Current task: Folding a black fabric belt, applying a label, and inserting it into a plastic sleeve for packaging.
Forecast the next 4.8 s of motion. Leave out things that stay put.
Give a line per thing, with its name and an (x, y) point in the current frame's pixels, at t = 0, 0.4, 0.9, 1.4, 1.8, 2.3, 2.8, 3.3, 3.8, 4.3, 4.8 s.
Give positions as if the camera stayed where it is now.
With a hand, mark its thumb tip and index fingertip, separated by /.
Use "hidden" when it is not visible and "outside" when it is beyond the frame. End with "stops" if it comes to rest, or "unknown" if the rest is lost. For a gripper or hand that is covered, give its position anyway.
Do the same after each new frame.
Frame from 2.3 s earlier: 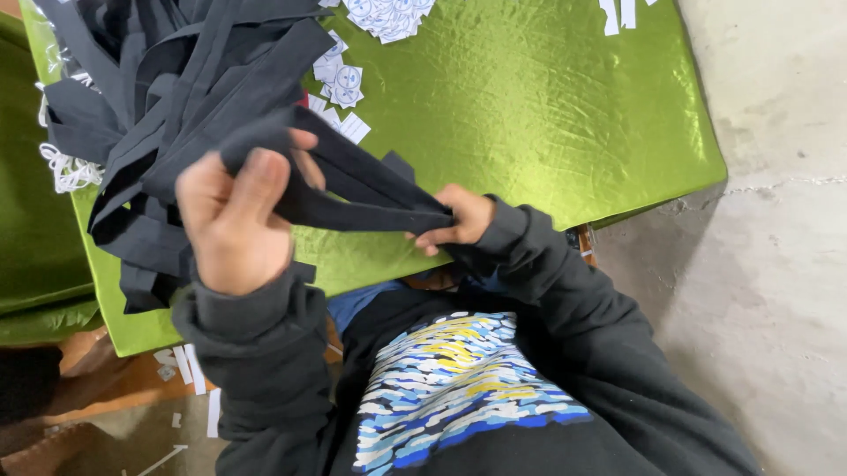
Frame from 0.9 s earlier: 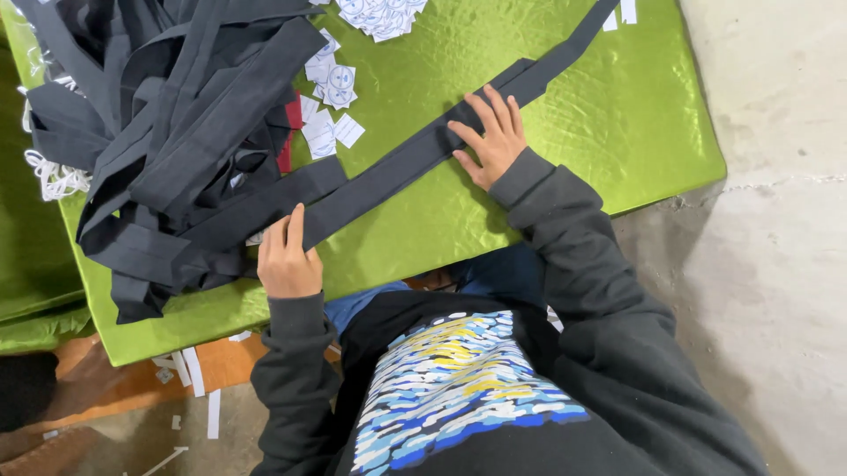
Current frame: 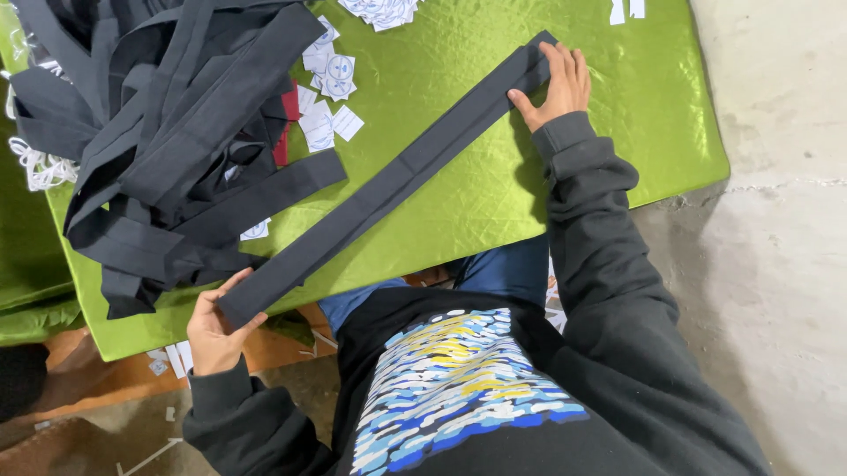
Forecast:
black fabric belt with pointed tip: (394, 180) (394, 171) (394, 167) (389, 172) (388, 168) (392, 165) (391, 169) (395, 172) (398, 170) (406, 160) (403, 162)
left hand: (262, 313)/(233, 297) (234, 313)/(223, 261) (417, 215)/(393, 177) (419, 217)/(393, 178) (418, 216)/(392, 176) (417, 216)/(394, 175) (364, 225)/(348, 198) (286, 273)/(273, 257) (242, 295)/(214, 281) (248, 286)/(226, 274) (226, 292)/(166, 290)
right hand: (514, 89)/(542, 45) (515, 77)/(533, 46) (446, 145)/(446, 105) (505, 93)/(513, 56) (430, 176)/(415, 134) (450, 152)/(441, 115) (531, 54)/(547, 49) (545, 62)/(559, 50) (566, 42)/(577, 23) (588, 27)/(597, 4) (581, 25)/(582, 10)

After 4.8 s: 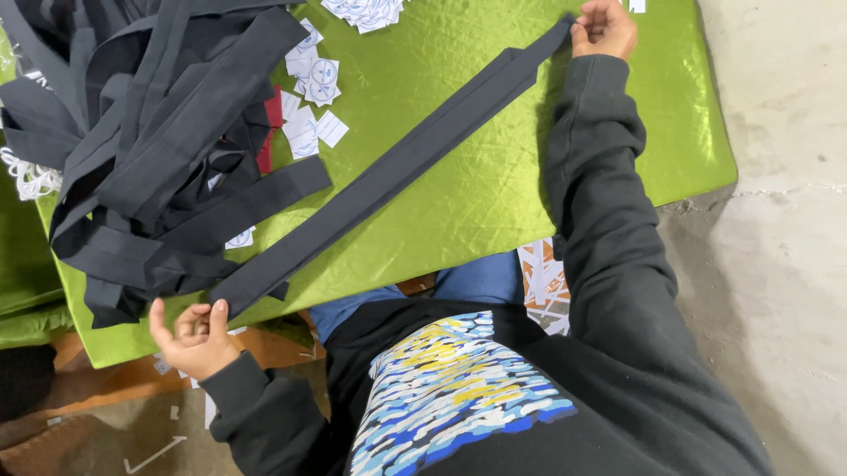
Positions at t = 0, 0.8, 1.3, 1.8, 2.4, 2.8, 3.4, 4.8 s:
black fabric belt with pointed tip: (394, 169) (393, 170) (391, 167) (385, 174) (387, 174) (389, 168) (385, 175) (367, 194)
left hand: (217, 302)/(157, 300) (424, 207)/(402, 164) (421, 208)/(401, 164) (422, 209)/(400, 166) (423, 211)/(401, 168) (424, 210)/(404, 168) (444, 198)/(430, 155) (444, 198)/(432, 156)
right hand: (581, 24)/(581, 8) (538, 43)/(542, 27) (507, 79)/(513, 42) (457, 130)/(449, 91) (551, 32)/(567, 39) (547, 36)/outside (552, 35)/outside (486, 95)/(479, 85)

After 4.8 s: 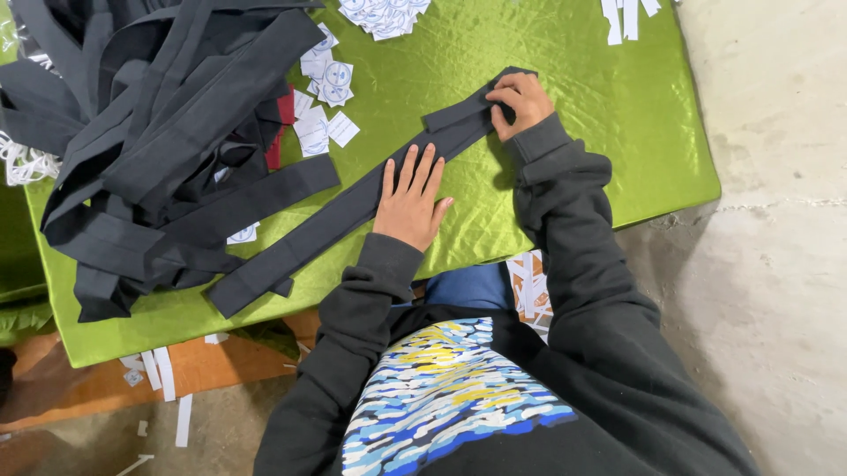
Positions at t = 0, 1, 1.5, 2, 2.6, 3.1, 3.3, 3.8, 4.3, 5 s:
left hand: (451, 199)/(442, 157) (467, 183)/(453, 143) (469, 182)/(452, 140) (469, 184)/(455, 141) (468, 186)/(459, 143) (468, 186)/(451, 144) (470, 187)/(453, 144) (314, 241)/(308, 224) (305, 276)/(285, 249) (346, 283)/(300, 248)
right hand: (493, 103)/(487, 93) (496, 110)/(482, 101) (516, 99)/(523, 64) (491, 118)/(492, 84) (484, 123)/(496, 88) (512, 112)/(518, 78) (505, 115)/(508, 81) (470, 146)/(467, 114) stops

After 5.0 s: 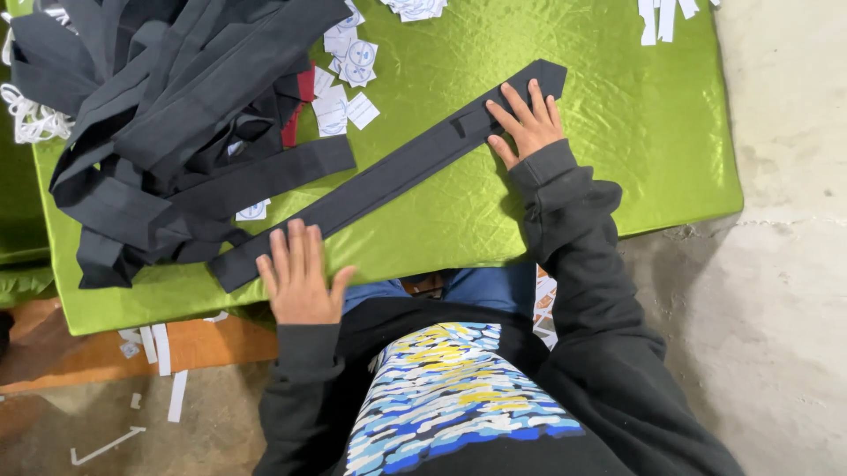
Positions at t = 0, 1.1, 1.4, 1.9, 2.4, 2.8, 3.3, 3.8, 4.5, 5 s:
black fabric belt with pointed tip: (390, 176) (396, 171) (390, 175) (392, 175) (397, 168) (399, 171) (399, 172) (465, 139) (466, 128) (471, 126)
left hand: (353, 267)/(309, 227) (242, 259)/(210, 256) (233, 267)/(197, 255) (420, 262)/(422, 209) (430, 207)/(416, 175) (413, 199)/(380, 160) (406, 201)/(373, 165) (430, 228)/(378, 165) (424, 204)/(407, 175) (397, 195)/(407, 165)
right hand: (489, 135)/(489, 100) (492, 133)/(498, 97) (481, 145)/(491, 100) (430, 243)/(427, 220) (482, 202)/(487, 195) (475, 213)/(474, 195) (469, 218)/(468, 202) (522, 124)/(535, 95) (542, 89)/(560, 66) (543, 83)/(561, 53)

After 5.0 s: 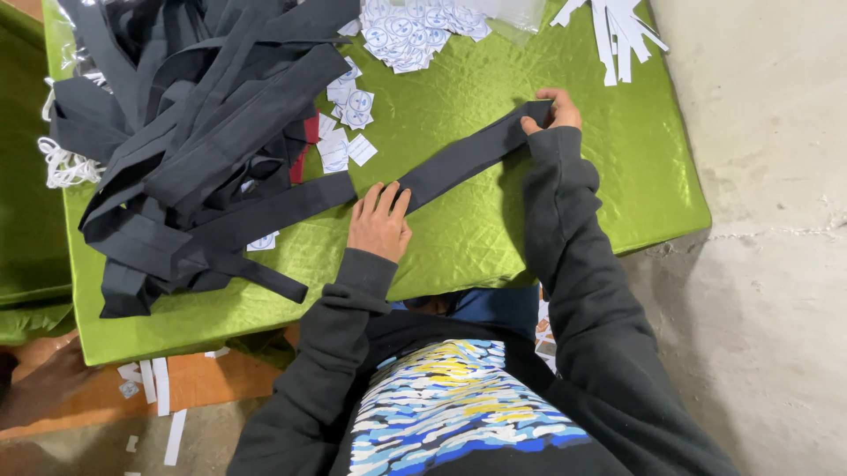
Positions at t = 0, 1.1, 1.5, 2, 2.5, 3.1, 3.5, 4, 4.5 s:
black fabric belt with pointed tip: (462, 159) (443, 172) (461, 176) (468, 155) (457, 162) (457, 165) (456, 173) (458, 181) (458, 181)
white square label with blue logo: (360, 149) (360, 149) (360, 149) (360, 149) (360, 149) (360, 149) (362, 147) (364, 145) (427, 109)
left hand: (398, 222)/(406, 194) (454, 190)/(465, 174) (468, 207)/(472, 203) (463, 280)/(468, 290) (436, 112)/(444, 122) (438, 115)/(449, 128) (392, 123)/(386, 110) (374, 146)/(356, 137) (438, 104)/(421, 98)
right hand: (523, 121)/(537, 95) (519, 84)/(491, 68) (453, 120)/(457, 118) (473, 102)/(474, 94) (470, 100)/(455, 97) (454, 108)/(453, 109) (457, 121)/(468, 121) (503, 96)/(511, 82) (484, 118)/(484, 111)

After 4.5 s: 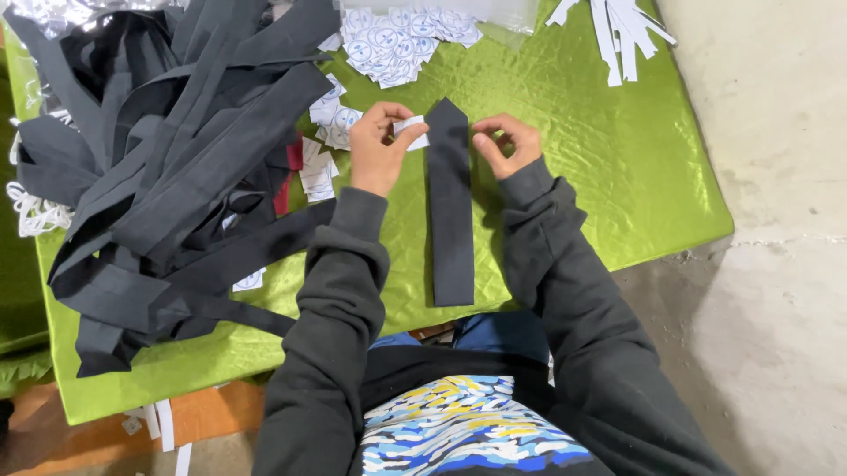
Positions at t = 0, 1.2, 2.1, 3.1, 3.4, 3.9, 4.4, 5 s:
white square label with blue logo: (412, 132) (447, 146) (453, 144) (450, 145) (449, 146) (447, 146) (445, 141) (444, 138)
left hand: (423, 126)/(405, 120) (450, 154)/(449, 152) (440, 150)/(431, 128) (436, 161)/(420, 140) (425, 151)/(419, 138) (430, 149)/(430, 138) (431, 151)/(435, 145) (397, 129)/(403, 122)
right hand: (474, 136)/(474, 128) (459, 145)/(458, 138) (466, 136)/(473, 127) (460, 141)/(459, 134) (458, 142)/(456, 134) (451, 148)/(452, 133) (448, 149)/(447, 131) (485, 102)/(486, 98)

